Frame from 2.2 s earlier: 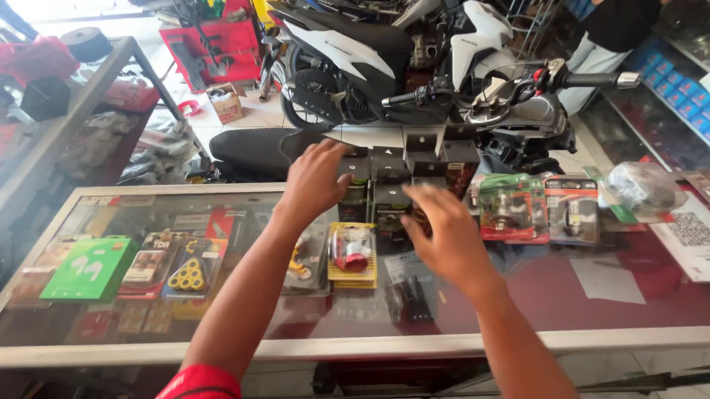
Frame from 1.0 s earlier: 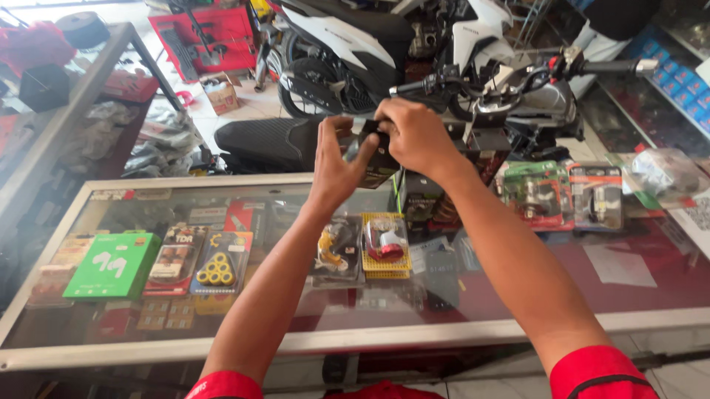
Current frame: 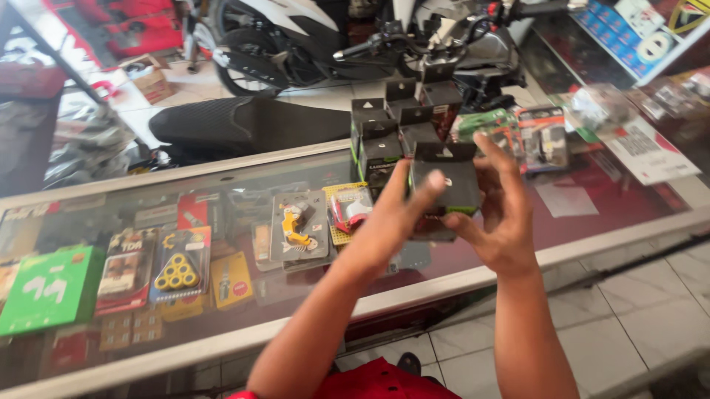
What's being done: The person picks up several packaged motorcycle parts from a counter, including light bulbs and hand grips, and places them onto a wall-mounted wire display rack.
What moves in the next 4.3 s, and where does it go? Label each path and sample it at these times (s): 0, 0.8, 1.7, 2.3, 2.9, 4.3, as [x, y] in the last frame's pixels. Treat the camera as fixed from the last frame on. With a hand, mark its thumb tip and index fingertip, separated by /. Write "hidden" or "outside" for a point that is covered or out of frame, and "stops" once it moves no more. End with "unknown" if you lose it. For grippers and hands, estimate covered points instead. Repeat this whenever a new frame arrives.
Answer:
black and green Luximos bulb box: [444, 194] [536, 329] outside outside outside outside
left hand: [436, 177]/[436, 164] [556, 354]/[555, 298] outside outside outside unknown
right hand: [446, 221]/[480, 137] [561, 344]/[575, 316] outside outside outside unknown

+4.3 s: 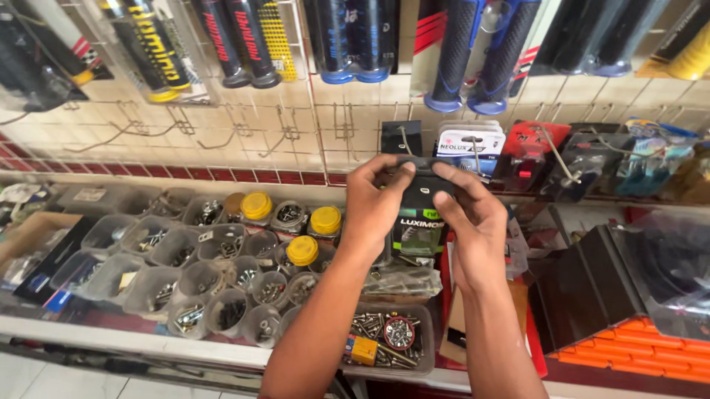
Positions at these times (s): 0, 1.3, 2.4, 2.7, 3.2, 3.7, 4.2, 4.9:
black and green Luximos bulb box: [420, 216] [418, 172] [410, 178] [410, 178] [410, 178] hidden hidden hidden
left hand: [412, 167]/[414, 164] [403, 167]/[388, 140] [392, 224]/[354, 194] [367, 301]/[337, 267] outside outside unknown
right hand: [437, 198]/[438, 170] [407, 195]/[423, 146] [408, 246]/[433, 198] [391, 306]/[393, 272] outside outside outside unknown

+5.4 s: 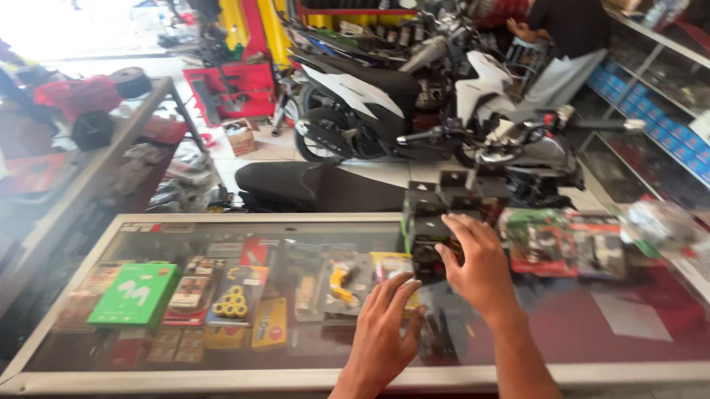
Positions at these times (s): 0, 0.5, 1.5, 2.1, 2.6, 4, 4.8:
black and green Luximos bulb box: [428, 246] [415, 221] [418, 232] [490, 296] [592, 363] outside outside
left hand: [419, 310]/[416, 282] [399, 287]/[393, 261] [420, 296]/[413, 265] [483, 328]/[465, 265] outside/[573, 328] outside outside
right hand: [440, 246]/[446, 218] [415, 238]/[414, 183] [423, 252]/[427, 207] [485, 327]/[483, 250] [581, 388]/[618, 321] outside outside

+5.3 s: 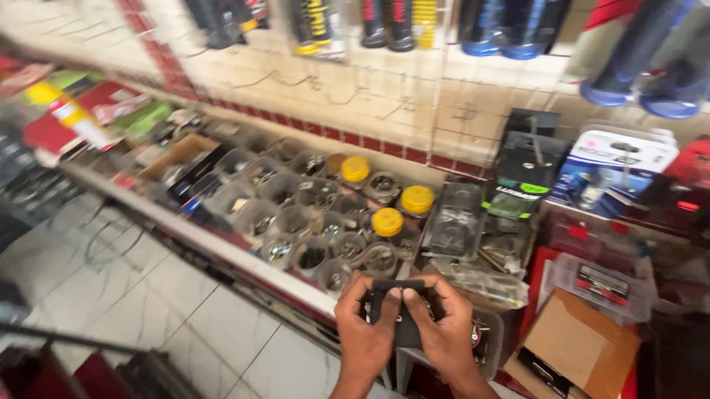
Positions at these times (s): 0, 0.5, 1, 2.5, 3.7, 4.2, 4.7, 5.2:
black and green Luximos bulb box: [398, 314] [459, 235] [477, 202] [483, 160] [491, 141] [491, 147] [497, 146] [488, 148]
left hand: [396, 291]/[385, 297] [430, 177]/[423, 169] [448, 131]/[444, 127] [460, 133]/[467, 122] [442, 138]/[468, 118] [445, 135]/[459, 109] [452, 133]/[462, 112] [444, 144]/[449, 110]
right hand: [408, 292]/[407, 290] [459, 198]/[462, 193] [481, 153]/[493, 142] [455, 164]/[472, 132] [452, 146]/[478, 127] [446, 140]/[478, 109] [450, 148]/[482, 107] [434, 170]/[475, 126]

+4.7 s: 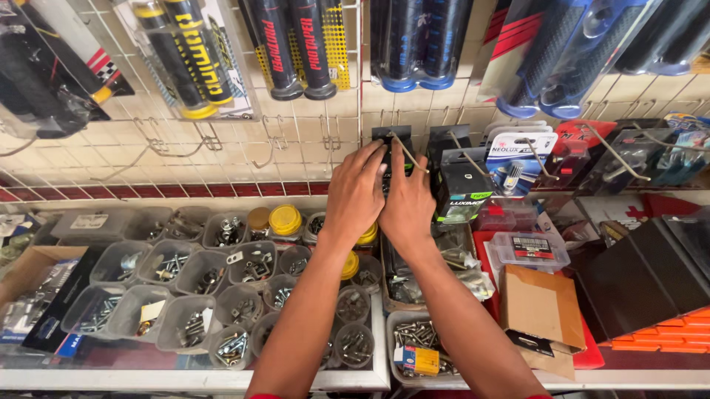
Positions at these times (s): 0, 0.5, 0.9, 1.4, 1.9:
black and green Luximos bulb box: [392, 158] [387, 163] [382, 181] stops
left hand: [381, 171]/[381, 148] [382, 186]/[375, 152] [382, 235]/[373, 200] [404, 335]/[385, 297] outside
right hand: [381, 184]/[399, 137] [380, 213]/[408, 159] [400, 254]/[400, 206] [422, 337]/[405, 292] outside

